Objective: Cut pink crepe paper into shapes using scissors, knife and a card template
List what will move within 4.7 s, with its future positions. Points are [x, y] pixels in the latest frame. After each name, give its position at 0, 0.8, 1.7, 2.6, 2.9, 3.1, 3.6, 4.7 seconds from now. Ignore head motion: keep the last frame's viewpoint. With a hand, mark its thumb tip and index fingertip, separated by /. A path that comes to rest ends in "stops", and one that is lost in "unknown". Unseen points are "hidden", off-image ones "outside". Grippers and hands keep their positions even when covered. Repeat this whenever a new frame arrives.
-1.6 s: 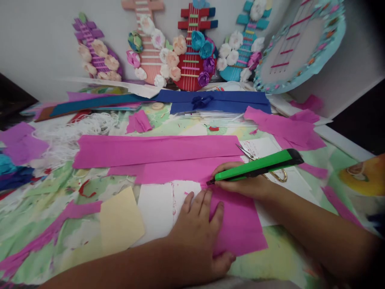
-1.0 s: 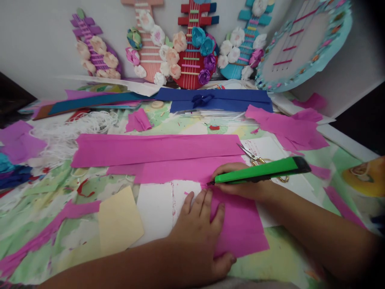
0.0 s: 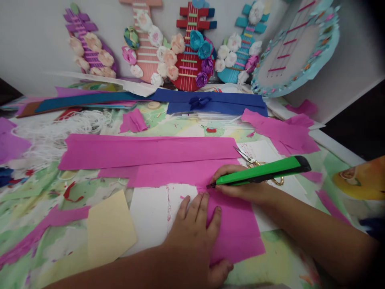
right hand: [218, 187]/[213, 181] [221, 187]/[215, 183] [222, 189]/[215, 184] [225, 188]/[219, 182] [224, 191]/[217, 187] [224, 189]/[217, 184] stops

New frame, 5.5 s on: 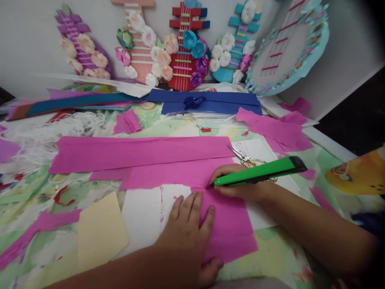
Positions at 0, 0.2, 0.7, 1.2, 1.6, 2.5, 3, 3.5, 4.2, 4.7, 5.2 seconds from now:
green utility knife: [257, 172] [260, 165] [260, 168] [263, 172] [264, 164] [267, 170] [268, 168] [273, 161] [281, 176] [280, 176] [272, 176]
right hand: [218, 189]/[211, 185] [221, 187]/[214, 182] [222, 189]/[214, 184] [223, 189]/[215, 185] [226, 186]/[221, 181] [227, 188]/[221, 186] [230, 187]/[223, 186] [234, 185]/[229, 182] [229, 184]/[223, 180] [234, 186]/[228, 176] [232, 189]/[225, 186]

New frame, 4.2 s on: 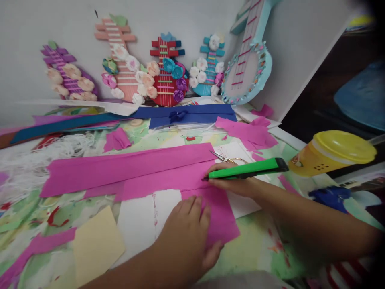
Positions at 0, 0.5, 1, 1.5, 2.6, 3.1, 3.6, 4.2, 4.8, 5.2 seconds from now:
green utility knife: [247, 169] [248, 170] [243, 171] [247, 166] [248, 168] [249, 166] [251, 168] [251, 166] [250, 170] [253, 163]
right hand: [210, 182]/[206, 180] [215, 184]/[211, 177] [215, 187]/[209, 186] [220, 185]/[214, 181] [219, 185]/[214, 183] [222, 184]/[217, 181] [222, 185]/[217, 184] [222, 184]/[218, 181] [221, 186]/[214, 184] [225, 183]/[220, 179]

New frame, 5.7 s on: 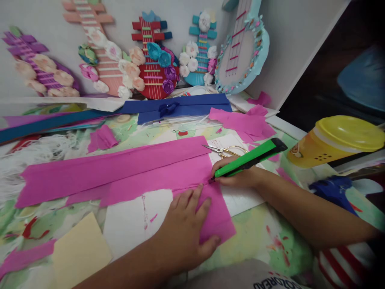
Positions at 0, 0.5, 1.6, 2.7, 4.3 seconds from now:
left hand: [216, 239]/[209, 199] [225, 224]/[214, 188] [223, 221]/[213, 189] stops

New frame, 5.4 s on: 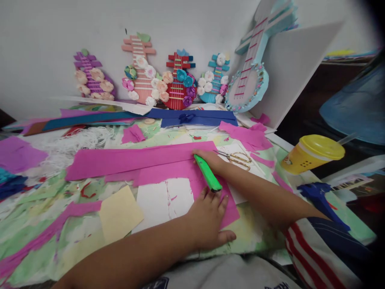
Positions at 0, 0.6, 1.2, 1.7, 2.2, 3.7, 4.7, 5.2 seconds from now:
green utility knife: hidden [202, 171] [224, 160] [260, 167] [268, 175] stops
left hand: [239, 235]/[229, 197] [241, 237]/[228, 196] [241, 234]/[228, 198] [216, 213]/[222, 207] [220, 188]/[217, 192] [193, 206]/[187, 196] [197, 175]/[202, 169] [201, 202]/[209, 202]

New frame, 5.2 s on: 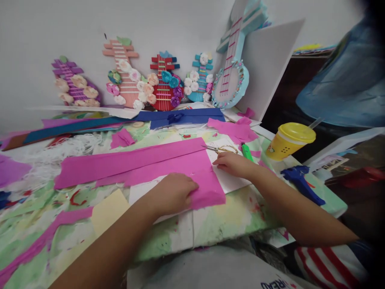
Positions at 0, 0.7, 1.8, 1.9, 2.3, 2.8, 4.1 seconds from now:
large folded pink crepe paper sheet: [158, 161] [155, 163] [160, 164] [160, 164] [163, 167] [171, 168] [174, 153]
gold-handled scissors: [219, 149] [219, 149] [220, 150] [219, 150] [223, 151] [246, 147] [233, 139]
left hand: [190, 195]/[199, 195] [214, 193]/[209, 180] [220, 227]/[212, 201] [217, 227]/[213, 207] [202, 199]/[203, 208] [195, 136]/[195, 141] [200, 105]/[201, 107]
right hand: [218, 168]/[212, 169] [213, 171]/[214, 173] [225, 156]/[224, 148] [225, 155]/[225, 151] [230, 158]/[232, 154] [247, 158]/[251, 146] [234, 150]/[233, 139]

